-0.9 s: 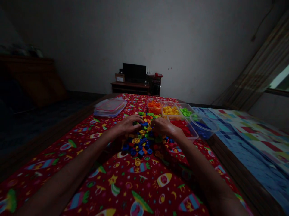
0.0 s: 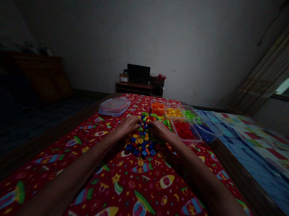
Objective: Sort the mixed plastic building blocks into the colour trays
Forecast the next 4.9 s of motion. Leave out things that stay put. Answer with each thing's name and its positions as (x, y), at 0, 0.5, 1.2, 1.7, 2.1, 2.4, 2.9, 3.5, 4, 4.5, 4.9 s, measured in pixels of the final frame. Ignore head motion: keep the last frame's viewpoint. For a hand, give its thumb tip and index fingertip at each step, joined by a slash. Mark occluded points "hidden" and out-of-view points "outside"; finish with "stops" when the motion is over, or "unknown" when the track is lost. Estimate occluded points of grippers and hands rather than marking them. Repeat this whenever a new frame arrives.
pile of mixed plastic blocks: (146, 137) (146, 137) (153, 133) (151, 131) (150, 128) (153, 132) (146, 135) (146, 135) (146, 135) (156, 132) (150, 128)
blue plastic blocks: (149, 125) (151, 120) (202, 109) hidden hidden hidden hidden hidden hidden hidden hidden
left hand: (139, 126)/(141, 124) (148, 121)/(146, 116) (156, 128)/(158, 128) (143, 160)/(151, 144) (152, 147)/(155, 140) (152, 127)/(153, 123) (134, 118)/(136, 118) (140, 130)/(145, 124) (148, 125)/(148, 121) (152, 131)/(154, 130) (165, 159)/(170, 157)
right hand: (151, 129)/(148, 128) (148, 124)/(144, 117) (198, 110)/(199, 110) (185, 108)/(182, 108) (164, 118)/(163, 120) (160, 124)/(158, 125) (149, 133)/(147, 131) (150, 131)/(149, 129) (150, 128)/(147, 125) unknown

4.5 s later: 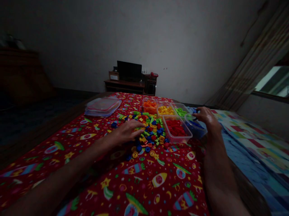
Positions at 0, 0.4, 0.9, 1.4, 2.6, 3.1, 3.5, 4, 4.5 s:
pile of mixed plastic blocks: (145, 132) (139, 128) (135, 134) stops
left hand: (143, 131)/(146, 129) (157, 158)/(163, 155) (141, 133)/(142, 134) (131, 128)/(134, 128) (131, 124)/(132, 123) (119, 121)/(118, 120) (120, 126)/(121, 124) (122, 130)/(123, 127) (130, 131)/(132, 128)

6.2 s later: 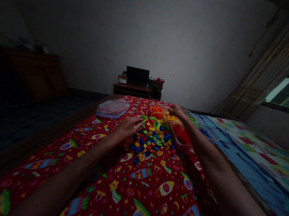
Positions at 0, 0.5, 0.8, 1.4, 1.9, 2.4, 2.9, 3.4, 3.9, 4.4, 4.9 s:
green plastic blocks: hidden hidden hidden hidden (144, 130) (146, 130) (170, 118) (191, 110) hidden hidden hidden
left hand: (143, 124)/(145, 122) (138, 126)/(141, 125) (139, 136)/(143, 135) (134, 134)/(141, 130) (140, 134)/(143, 132) (145, 133)/(146, 128) (147, 128)/(147, 130) (146, 128)/(147, 130) (134, 123)/(137, 122) (132, 126)/(133, 124) (141, 129)/(142, 124)
right hand: (167, 110)/(168, 112) (168, 110)/(165, 112) (160, 129)/(158, 133) (152, 134)/(150, 134) (147, 131)/(143, 129) (148, 134)/(143, 128) (170, 121)/(170, 124) (189, 109)/(190, 109) (159, 124)/(157, 124) (164, 129)/(162, 126) (155, 129)/(152, 126)

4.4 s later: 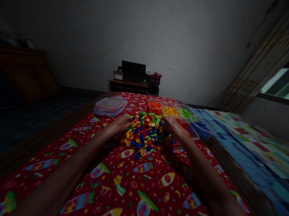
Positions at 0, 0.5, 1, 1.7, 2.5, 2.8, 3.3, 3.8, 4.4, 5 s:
green plastic blocks: hidden hidden hidden (146, 130) (149, 126) (149, 124) (147, 124) (187, 111) hidden hidden
left hand: (132, 123)/(132, 121) (141, 125)/(141, 120) (140, 129)/(144, 126) (145, 130)/(145, 129) (141, 126)/(142, 125) (141, 126)/(144, 125) (146, 125)/(145, 118) (142, 120)/(143, 121) (142, 123)/(143, 122) (137, 147)/(138, 129)
right hand: (164, 124)/(161, 121) (154, 124)/(151, 121) (160, 134)/(156, 134) (146, 134)/(147, 131) (150, 130)/(150, 126) (149, 128)/(149, 125) (149, 127)/(145, 123) (189, 111)/(188, 110) (166, 116)/(163, 117) (157, 128)/(154, 128)

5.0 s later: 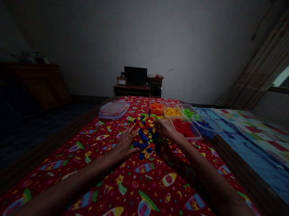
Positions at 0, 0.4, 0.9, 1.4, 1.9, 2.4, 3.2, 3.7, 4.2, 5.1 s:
yellow plastic blocks: hidden hidden hidden hidden (154, 122) (149, 124) (158, 117) (156, 129) (151, 124) (163, 114)
left hand: (139, 148)/(139, 130) (148, 123)/(149, 116) (131, 128)/(132, 126) (133, 124)/(134, 122) (144, 123)/(143, 119) (148, 124)/(148, 121) (141, 124)/(144, 122) (142, 131)/(146, 130) (148, 125)/(148, 120) (143, 125)/(144, 124)
right hand: (158, 129)/(154, 129) (157, 129)/(151, 127) (154, 128)/(151, 126) (154, 123)/(153, 122) (154, 122)/(154, 124) (149, 129)/(146, 126) (159, 117)/(158, 118) (157, 132)/(155, 131) (151, 127)/(148, 121) (164, 118)/(163, 119)

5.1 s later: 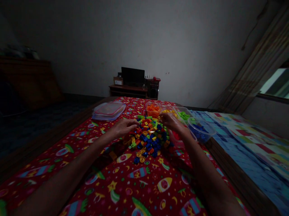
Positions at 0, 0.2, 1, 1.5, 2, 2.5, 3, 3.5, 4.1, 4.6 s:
yellow plastic blocks: (160, 117) (168, 108) hidden hidden hidden hidden hidden hidden hidden hidden
red plastic blocks: hidden hidden hidden hidden hidden (148, 130) (150, 128) (150, 126) (148, 123) (172, 125)
left hand: (140, 127)/(140, 126) (138, 126)/(139, 126) (127, 134)/(133, 131) (128, 128)/(132, 128) (134, 134)/(137, 135) (136, 130)/(137, 131) (137, 128)/(136, 131) (140, 130)/(140, 122) (145, 127)/(145, 121) (134, 130)/(134, 124)
right hand: (160, 121)/(159, 122) (168, 109)/(168, 108) (151, 130)/(151, 135) (149, 131)/(143, 129) unknown

